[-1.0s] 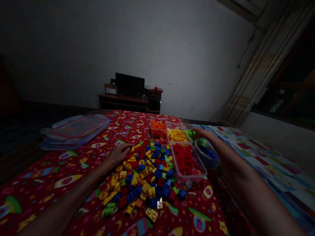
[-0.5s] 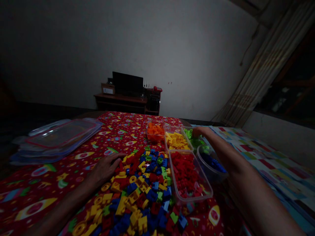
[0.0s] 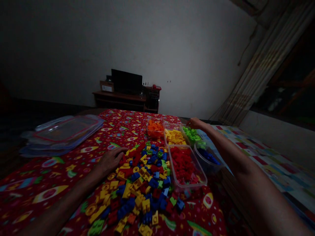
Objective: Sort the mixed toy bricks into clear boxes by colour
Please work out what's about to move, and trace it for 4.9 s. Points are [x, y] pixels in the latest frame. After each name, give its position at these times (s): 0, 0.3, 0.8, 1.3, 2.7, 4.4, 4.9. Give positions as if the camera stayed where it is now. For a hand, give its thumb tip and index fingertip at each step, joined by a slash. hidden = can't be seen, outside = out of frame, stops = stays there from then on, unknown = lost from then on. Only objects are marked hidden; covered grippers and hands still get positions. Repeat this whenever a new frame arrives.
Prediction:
left hand: [124, 153]/[128, 151] [127, 154]/[131, 152] [127, 154]/[120, 161] [121, 150]/[122, 158] [124, 152]/[124, 157] [133, 157]/[138, 153] [128, 157]/[132, 155]

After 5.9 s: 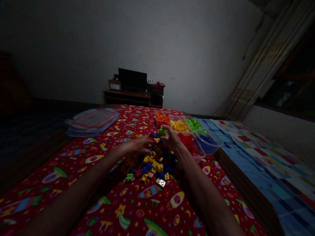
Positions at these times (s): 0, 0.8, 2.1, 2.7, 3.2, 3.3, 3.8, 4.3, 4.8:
handful of green bricks: [163, 132] [157, 143] hidden [155, 140] [152, 139] [152, 140] [157, 137] [195, 121] hidden
left hand: [151, 153]/[153, 147] [147, 147]/[144, 148] [145, 149]/[146, 150] [151, 146]/[153, 143] [150, 141]/[155, 132] [149, 141]/[152, 130] [157, 140]/[158, 133] [153, 132]/[153, 132] [166, 150]/[172, 147]
right hand: [162, 127]/[162, 127] [159, 146]/[157, 145] [148, 157]/[149, 153] [152, 145]/[152, 144] [149, 145]/[149, 136] [149, 144]/[148, 135] [152, 141]/[150, 134] [193, 120]/[195, 119] [191, 114]/[189, 114]

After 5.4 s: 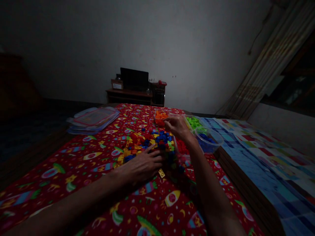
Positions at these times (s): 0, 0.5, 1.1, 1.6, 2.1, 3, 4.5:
left hand: [158, 169]/[162, 170] [145, 144]/[148, 138] [140, 139]/[140, 137] [135, 151]/[140, 146] [144, 156]/[146, 154] [146, 144]/[146, 136] [131, 140]/[132, 138]
right hand: [165, 123]/[162, 125] [163, 143]/[159, 141] [152, 148]/[148, 143] [151, 150]/[150, 148] [150, 154]/[147, 152] [149, 139]/[143, 136] [167, 130]/[163, 132]

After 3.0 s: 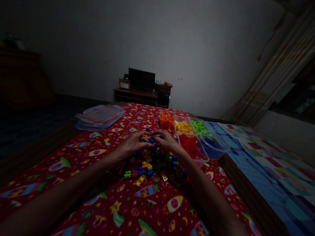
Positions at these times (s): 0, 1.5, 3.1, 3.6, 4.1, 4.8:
handful of yellow bricks: hidden hidden [155, 134] [155, 135] [159, 131] [184, 126]
left hand: [151, 144]/[152, 136] [137, 139]/[137, 137] [153, 133]/[154, 131] [154, 126]/[161, 134] [158, 129]/[162, 130] [152, 126]/[152, 124]
right hand: [155, 139]/[149, 135] [173, 131]/[169, 133] [151, 139]/[154, 135] [151, 140]/[153, 133] [157, 136]/[158, 129] [188, 125]/[187, 119]

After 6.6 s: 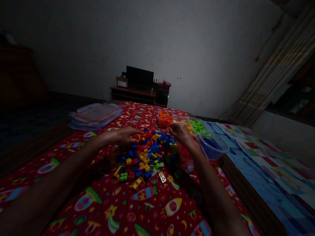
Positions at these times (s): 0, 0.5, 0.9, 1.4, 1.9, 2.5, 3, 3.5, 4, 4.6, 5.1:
handful of yellow bricks: hidden [114, 159] [134, 152] [155, 139] [142, 136] [148, 135] [150, 136] [153, 138] [189, 122] hidden hidden
left hand: [140, 142]/[142, 136] [114, 164]/[125, 150] [133, 156]/[138, 147] [153, 144]/[159, 134] [148, 139]/[149, 134] [152, 136]/[151, 137] [152, 130]/[153, 132] [154, 128]/[163, 132] [153, 144]/[154, 141] [145, 142]/[150, 138] [144, 142]/[145, 140]
right hand: [171, 130]/[169, 132] [148, 155]/[144, 151] [151, 150]/[148, 146] [166, 136]/[163, 136] [157, 140]/[157, 141] [165, 138]/[162, 136] [160, 135]/[156, 132] [153, 141]/[149, 138] [186, 124]/[187, 117] [182, 122]/[177, 119] [154, 148]/[151, 151]

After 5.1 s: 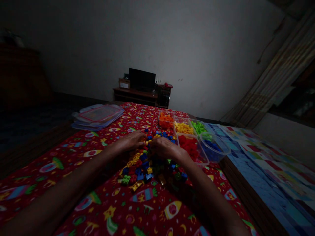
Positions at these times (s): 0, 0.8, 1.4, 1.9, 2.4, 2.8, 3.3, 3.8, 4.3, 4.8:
small bunch of yellow bricks: hidden hidden hidden [141, 134] [150, 137] [156, 133] [182, 125] hidden hidden hidden
left hand: [145, 143]/[146, 141] [150, 146]/[152, 144] [147, 133]/[142, 139] [141, 125]/[146, 128] [149, 127]/[155, 131] [150, 127]/[152, 131] [140, 130]/[142, 130] [138, 138]/[140, 137] [145, 142]/[149, 138] [144, 145]/[148, 144]
right hand: [154, 150]/[152, 152] [157, 146]/[152, 141] [153, 138]/[152, 137] [153, 132]/[152, 129] [150, 141]/[146, 135] [155, 134]/[153, 133] [182, 119]/[183, 118] [160, 142]/[159, 143] [159, 143]/[156, 140] [156, 145]/[154, 144]

